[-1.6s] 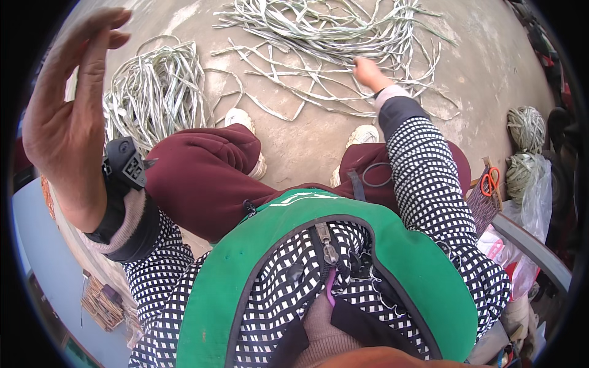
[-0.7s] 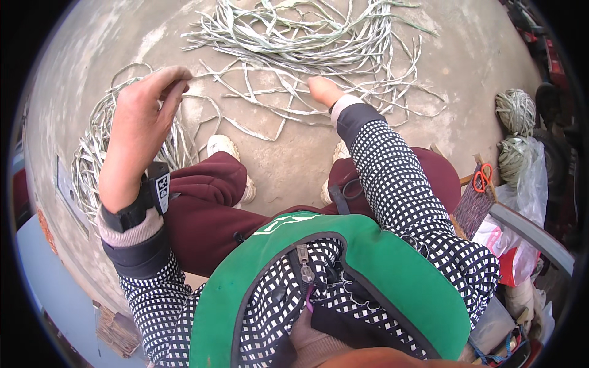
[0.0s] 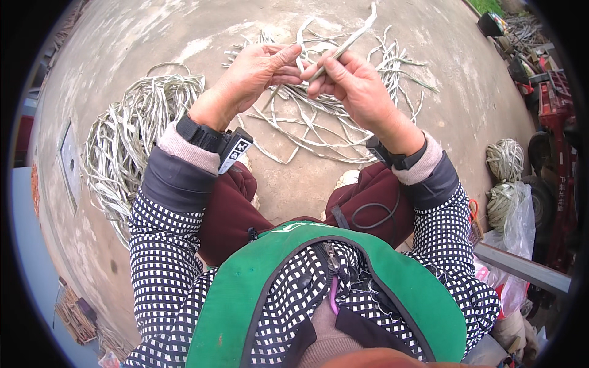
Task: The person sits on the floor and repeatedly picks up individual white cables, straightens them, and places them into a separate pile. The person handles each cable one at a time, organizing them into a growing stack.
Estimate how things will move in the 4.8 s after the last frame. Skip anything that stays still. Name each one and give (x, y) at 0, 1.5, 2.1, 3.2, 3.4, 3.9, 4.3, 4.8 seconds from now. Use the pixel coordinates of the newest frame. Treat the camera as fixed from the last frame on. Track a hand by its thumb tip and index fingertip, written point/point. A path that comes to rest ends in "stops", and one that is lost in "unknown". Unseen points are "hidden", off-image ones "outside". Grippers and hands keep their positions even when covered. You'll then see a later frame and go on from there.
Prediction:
pale green-white flat cable strand: (329, 59) (287, 77) (317, 85) (311, 112) (307, 118) (311, 114) (305, 125) (310, 109)
left hand: (297, 45)/(303, 57) (267, 67)/(285, 66) (297, 109)/(294, 115) (310, 103)/(320, 105) (311, 108)/(319, 111) (311, 122)/(311, 128) (313, 109)/(319, 129) (301, 113)/(293, 120)
right hand: (329, 58)/(311, 65) (309, 126)/(305, 118) (337, 78)/(321, 70) (305, 141)/(296, 138) (309, 136)/(299, 128) (314, 113)/(310, 104) (319, 104)/(318, 105) (328, 101)/(321, 82)

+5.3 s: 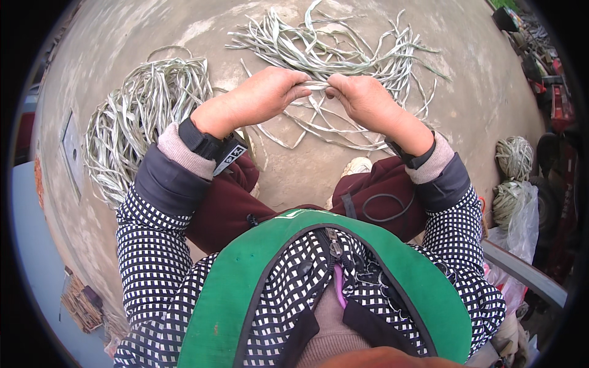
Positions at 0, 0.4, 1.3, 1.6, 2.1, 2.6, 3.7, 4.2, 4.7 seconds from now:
pale green-white flat cable strand: (315, 86) (323, 65) (310, 79) (317, 60) (319, 67) (311, 91) (320, 80) (313, 86) (323, 79)
left hand: (310, 91)/(306, 87) (291, 73)/(301, 74) (307, 80)/(318, 85) (316, 67)/(320, 68) (316, 63)/(323, 70) (308, 88)/(309, 80) (320, 93)/(323, 82) (316, 97)/(316, 81) (322, 88)/(332, 71)
right hand: (331, 92)/(334, 90) (345, 67)/(346, 77) (317, 81)/(306, 67) (328, 64)/(319, 64) (324, 74)/(319, 77) (321, 90)/(313, 83) (328, 76)/(327, 84) (319, 86)/(321, 108) (337, 70)/(343, 99)

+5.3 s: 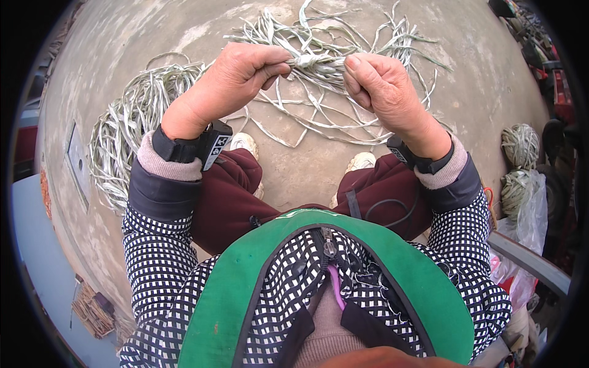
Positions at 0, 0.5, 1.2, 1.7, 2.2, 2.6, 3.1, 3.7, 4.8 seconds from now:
pale green-white flat cable strand: (308, 62) (328, 110) (314, 98) (311, 99) (309, 93) (309, 114) (311, 106) (320, 86) (328, 89)
left hand: (280, 69)/(287, 66) (280, 94)/(297, 89) (259, 98)/(270, 90) (277, 105)/(275, 99) (276, 93)/(269, 91) (306, 85)/(304, 107) (276, 57)/(266, 80) (305, 96)/(298, 97) (283, 55)/(268, 102)
right hand: (350, 56)/(359, 92) (332, 84)/(313, 110) (333, 77)/(319, 110) (331, 105)/(331, 109) (334, 104)/(333, 105) (322, 121)/(313, 119) (326, 107)/(333, 125) (338, 82)/(330, 105) (356, 63)/(328, 107)

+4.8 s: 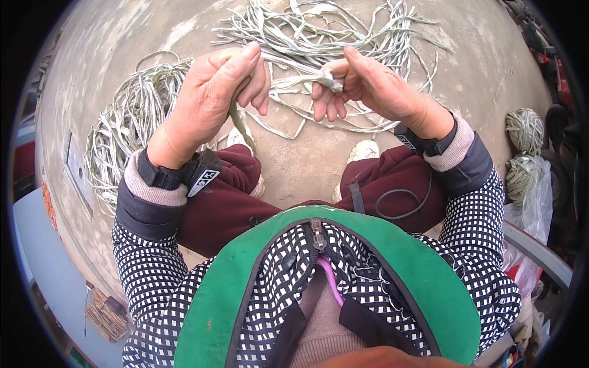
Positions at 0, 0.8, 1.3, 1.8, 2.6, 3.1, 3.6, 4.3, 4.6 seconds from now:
pale green-white flat cable strand: (313, 80) (316, 83) (310, 92) (299, 130) (293, 112) (128, 74) (135, 157) hidden hidden
left hand: (256, 47)/(246, 100) (287, 94)/(290, 75) (293, 70)/(283, 102) (299, 108)/(268, 144) (288, 126)/(288, 91) (119, 75)/(127, 55) (141, 170)/(143, 162) (69, 108)/(69, 89) (195, 53)/(194, 46)
right hand: (344, 48)/(318, 98) (331, 94)/(327, 93) (324, 100)/(330, 95) (321, 132)/(330, 125) (306, 122)/(324, 125) (318, 121)/(323, 118) (332, 111)/(339, 112) (340, 49)/(342, 54) (336, 114)/(335, 107)

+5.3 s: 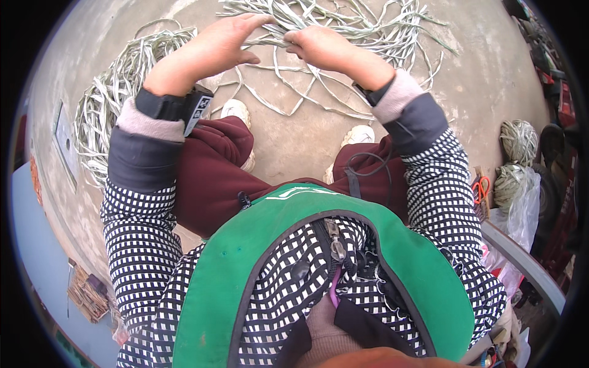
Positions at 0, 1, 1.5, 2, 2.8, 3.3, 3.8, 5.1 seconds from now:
pale green-white flat cable strand: (274, 40) (300, 40) (278, 18) (304, 49) (309, 43) (312, 45) (315, 39) (315, 48)
left hand: (259, 45)/(274, 19) (314, 43)/(305, 40) outside (276, 27)/(272, 11) (283, 42)/(281, 45) (282, 47)/(277, 52) (293, 45)/(296, 33) (304, 51)/(302, 40)
right hand: (291, 51)/(289, 43) (318, 22)/(305, 12) (317, 59)/(324, 61) (318, 60)/(322, 53) (334, 56)/(333, 41) (338, 43)/(334, 29) (333, 37)/(339, 46) (320, 46)/(326, 39)

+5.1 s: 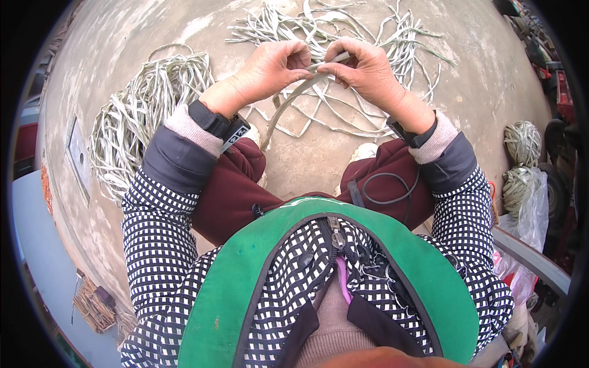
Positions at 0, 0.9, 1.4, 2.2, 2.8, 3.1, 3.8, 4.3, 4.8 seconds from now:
pale green-white flat cable strand: (318, 70) (327, 56) (324, 55) (317, 56) (319, 44) (300, 45) (304, 52) (315, 39) (315, 39)
left hand: (308, 73)/(306, 64) (319, 69)/(322, 74) (317, 65)/(317, 66) (296, 60)/(304, 55) (284, 57)/(300, 56) (287, 43)/(307, 44) (299, 61)/(306, 72) (317, 45)/(321, 45) (311, 34)/(320, 39)
right hand: (322, 68)/(326, 62) (327, 58)/(323, 39) (335, 50)/(331, 48) (335, 64)/(337, 63) (341, 44)/(344, 47) (306, 75)/(312, 72) (317, 64)/(309, 44) (324, 42)/(318, 43) (325, 46)/(321, 49)

